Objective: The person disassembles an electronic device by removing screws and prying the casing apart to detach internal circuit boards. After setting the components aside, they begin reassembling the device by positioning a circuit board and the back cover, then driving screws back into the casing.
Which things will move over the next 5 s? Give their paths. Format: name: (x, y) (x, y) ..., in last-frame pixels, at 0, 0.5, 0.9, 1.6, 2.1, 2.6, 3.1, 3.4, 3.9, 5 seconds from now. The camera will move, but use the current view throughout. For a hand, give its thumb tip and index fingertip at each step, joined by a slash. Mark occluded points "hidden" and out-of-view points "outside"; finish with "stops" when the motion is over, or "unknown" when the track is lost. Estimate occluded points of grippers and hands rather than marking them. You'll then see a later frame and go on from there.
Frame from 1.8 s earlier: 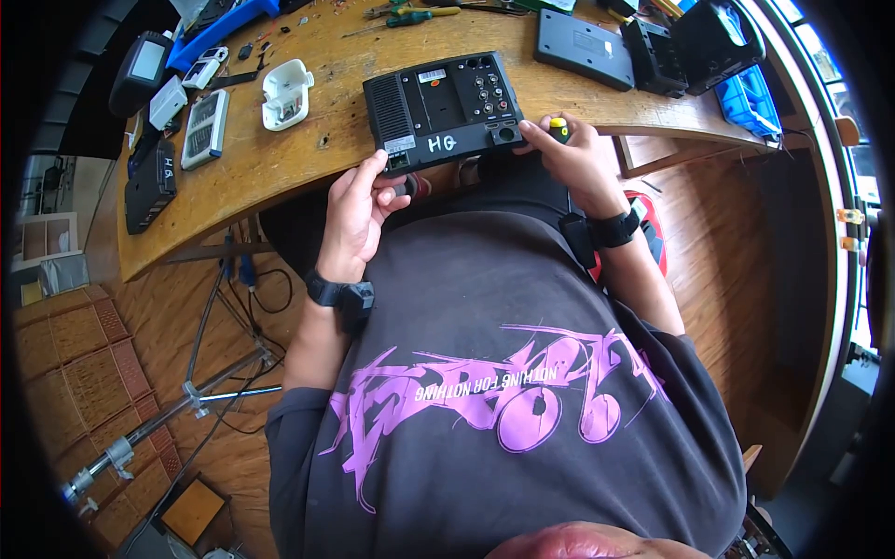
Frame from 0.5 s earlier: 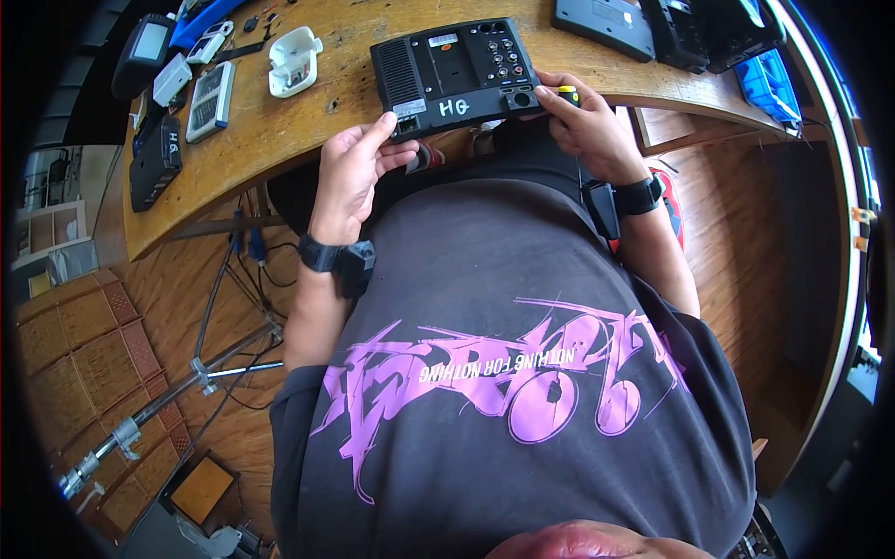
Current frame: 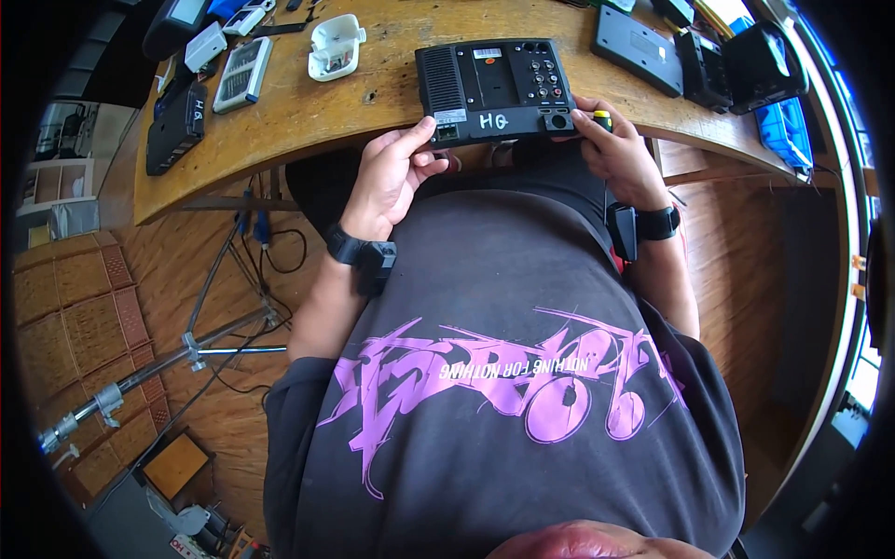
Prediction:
green and yellow screwdriver: (601, 122) (600, 123) (600, 122) (598, 123) (599, 123) (597, 124) (560, 116) (486, 93) (461, 94) (410, 105)
left hand: (427, 118)/(434, 132) (429, 116)/(436, 129) (427, 114)/(430, 132) (512, 119)/(530, 60) (519, 122)/(547, 65) (521, 121)/(551, 67) (502, 114)/(538, 67) (486, 108)/(515, 61) (489, 103)/(515, 45) (483, 91)/(508, 50)
right hand: (574, 111)/(565, 98) (575, 112)/(565, 99) (575, 112)/(565, 101) (575, 111)/(566, 103) (573, 114)/(566, 107) (571, 117)/(568, 121) (570, 62)/(545, 84) (463, 74)/(472, 76) (428, 92)/(446, 83) (416, 103)/(388, 86)

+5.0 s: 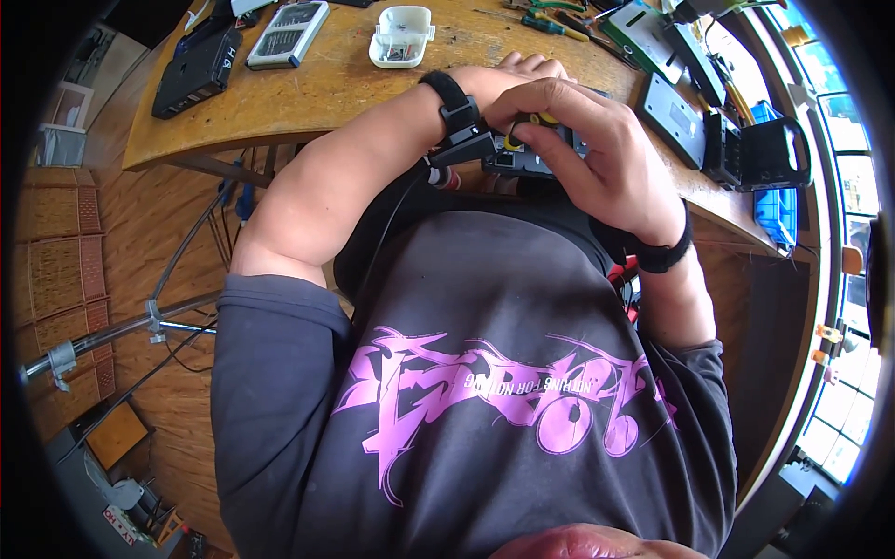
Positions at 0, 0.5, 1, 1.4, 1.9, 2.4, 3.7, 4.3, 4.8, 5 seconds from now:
green and yellow screwdriver: (526, 133) (526, 122) (522, 122) (525, 124) (521, 123) (534, 126) (526, 126) (527, 130) (516, 142) (507, 134)
left hand: (539, 126)/(573, 95) (529, 131)/(553, 94) (535, 131)/(558, 92) (534, 137)/(566, 101) (539, 133)/(560, 102) (534, 137)/(562, 97) (532, 133)/(557, 109) (541, 138)/(575, 91) (556, 139)/(570, 83) (557, 118)/(568, 73)
right hand: (531, 133)/(510, 105) (532, 100)/(509, 69) (526, 116)/(514, 79) (535, 108)/(538, 76) (498, 117)/(542, 95) (505, 121)/(564, 114) (517, 103)/(520, 78) (539, 100)/(543, 95) (540, 153)/(516, 126) (532, 141)/(519, 118)

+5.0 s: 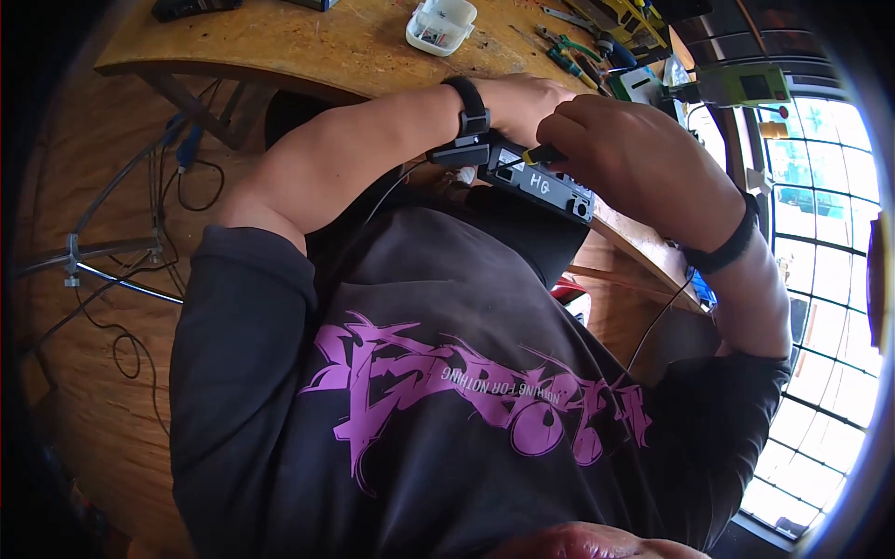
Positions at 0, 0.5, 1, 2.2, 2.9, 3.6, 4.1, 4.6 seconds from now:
black monitor casing marked HQ: (548, 170) (550, 171) (553, 170) (552, 168) (562, 166) (554, 162) (560, 144) (595, 109)
green and yellow screwdriver: (543, 154) (548, 158) (540, 160) (535, 160) (538, 162) (587, 174) (598, 167) (661, 115)
left hand: (557, 149)/(577, 113) (553, 123)/(563, 116) (554, 126)/(564, 128) (547, 121)/(569, 132) (552, 123)/(572, 136) (551, 121)/(572, 131) (549, 95)/(565, 106) (556, 109)/(561, 66)
right hand: (562, 167)/(560, 144) (563, 168)/(566, 139) (552, 173)/(581, 170) (534, 170)/(559, 166) (542, 177)/(557, 163) (543, 233)/(579, 199) (571, 189)/(587, 149) (612, 141)/(641, 121)

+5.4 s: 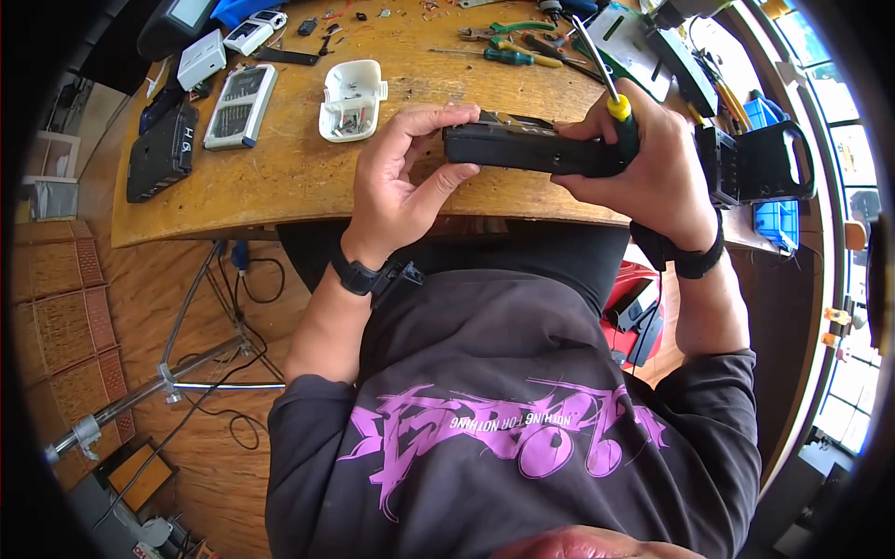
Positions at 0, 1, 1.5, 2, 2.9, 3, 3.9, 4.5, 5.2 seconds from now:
black monitor casing marked HQ: (533, 143) (530, 167) (530, 169) (529, 170) (522, 168) (518, 171) (537, 173) (528, 181) (535, 180)
green and yellow screwdriver: (621, 115) (560, 106) (540, 65) (516, 77) (440, 74) (430, 80) (490, 110) (494, 186) (512, 215)
left hand: (474, 166)/(458, 117) (471, 189)/(441, 144) (472, 197)/(445, 156) (472, 198)/(444, 156) (474, 199)/(449, 161) (477, 203)/(450, 162) (483, 211)/(463, 177) (479, 233)/(468, 218) (489, 234)/(485, 207)
right hand: (570, 173)/(612, 134) (565, 113)/(576, 119) (533, 69)/(530, 35) (510, 84)/(512, 55) (445, 74)/(439, 62) (419, 80)/(442, 71) (473, 143)/(487, 113) (480, 198)/(498, 167) (478, 224)/(512, 191)

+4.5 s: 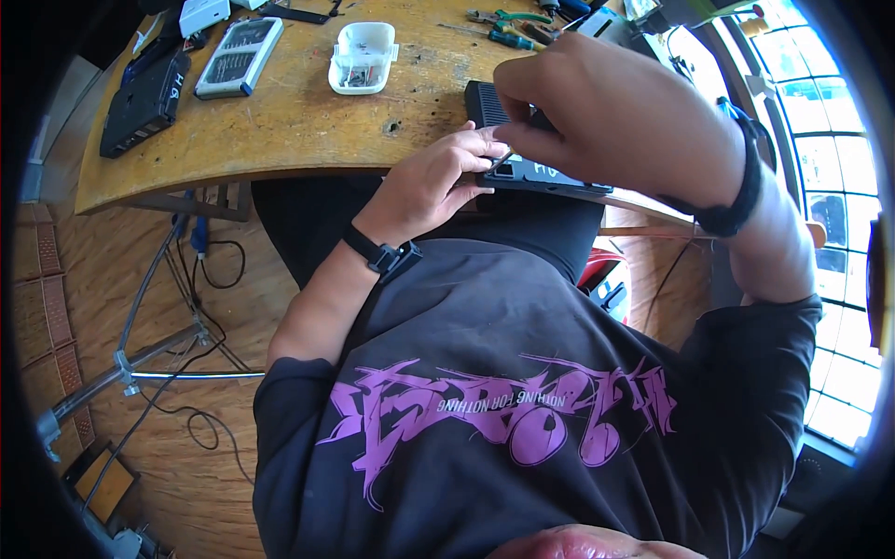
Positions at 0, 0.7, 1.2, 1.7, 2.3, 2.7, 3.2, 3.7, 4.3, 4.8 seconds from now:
black monitor casing marked HQ: (538, 140) (542, 141) (540, 151) (537, 155) (537, 153) (534, 154) (538, 156) (541, 158) (540, 157) (549, 156)
green and yellow screwdriver: (533, 126) (548, 151) (536, 141) (541, 159) (537, 149) (528, 156) (534, 167) (523, 144) (519, 142) (648, 166)
left hand: (484, 189)/(483, 167) (492, 191)/(496, 162) (491, 200)/(482, 172) (489, 203)/(477, 176) (485, 206)/(474, 177) (491, 203)/(473, 178) (488, 204)/(476, 174) (494, 205)/(484, 173) (490, 203)/(481, 173) (483, 196)/(494, 176)
right hand: (519, 135)/(537, 111) (519, 155)/(547, 132) (507, 139)/(548, 128) (499, 175)/(529, 145) (502, 167)/(509, 138) (566, 103)/(511, 131) (565, 124)/(543, 131) (554, 112)/(515, 101) (548, 114)/(491, 116) (610, 154)/(619, 150)

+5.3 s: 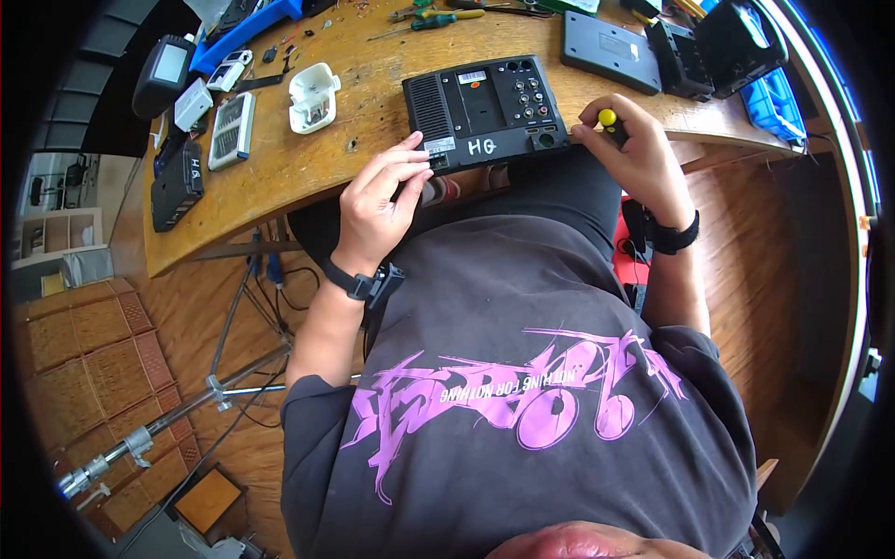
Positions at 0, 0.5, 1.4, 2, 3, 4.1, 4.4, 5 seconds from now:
black monitor casing marked HQ: (484, 112) (483, 111) (482, 111) (485, 112) (482, 111) (488, 110) (486, 110) (487, 90)
green and yellow screwdriver: (611, 127) (591, 137) (589, 139) (589, 140) (586, 141) (587, 136) (597, 129) (601, 117)
left hand: (427, 170)/(426, 168) (427, 167)/(419, 165) (425, 162)/(413, 157) (424, 171)/(416, 165) (315, 103)/(305, 103) (447, 175)/(411, 65) (446, 170)/(422, 68) (442, 151)/(409, 60)
right hand: (578, 131)/(590, 122) (562, 133)/(574, 124) (561, 135)/(573, 127) (562, 135)/(571, 131) (561, 135)/(573, 131) (558, 154)/(564, 114) (555, 141)/(562, 115) (557, 133)/(570, 96)

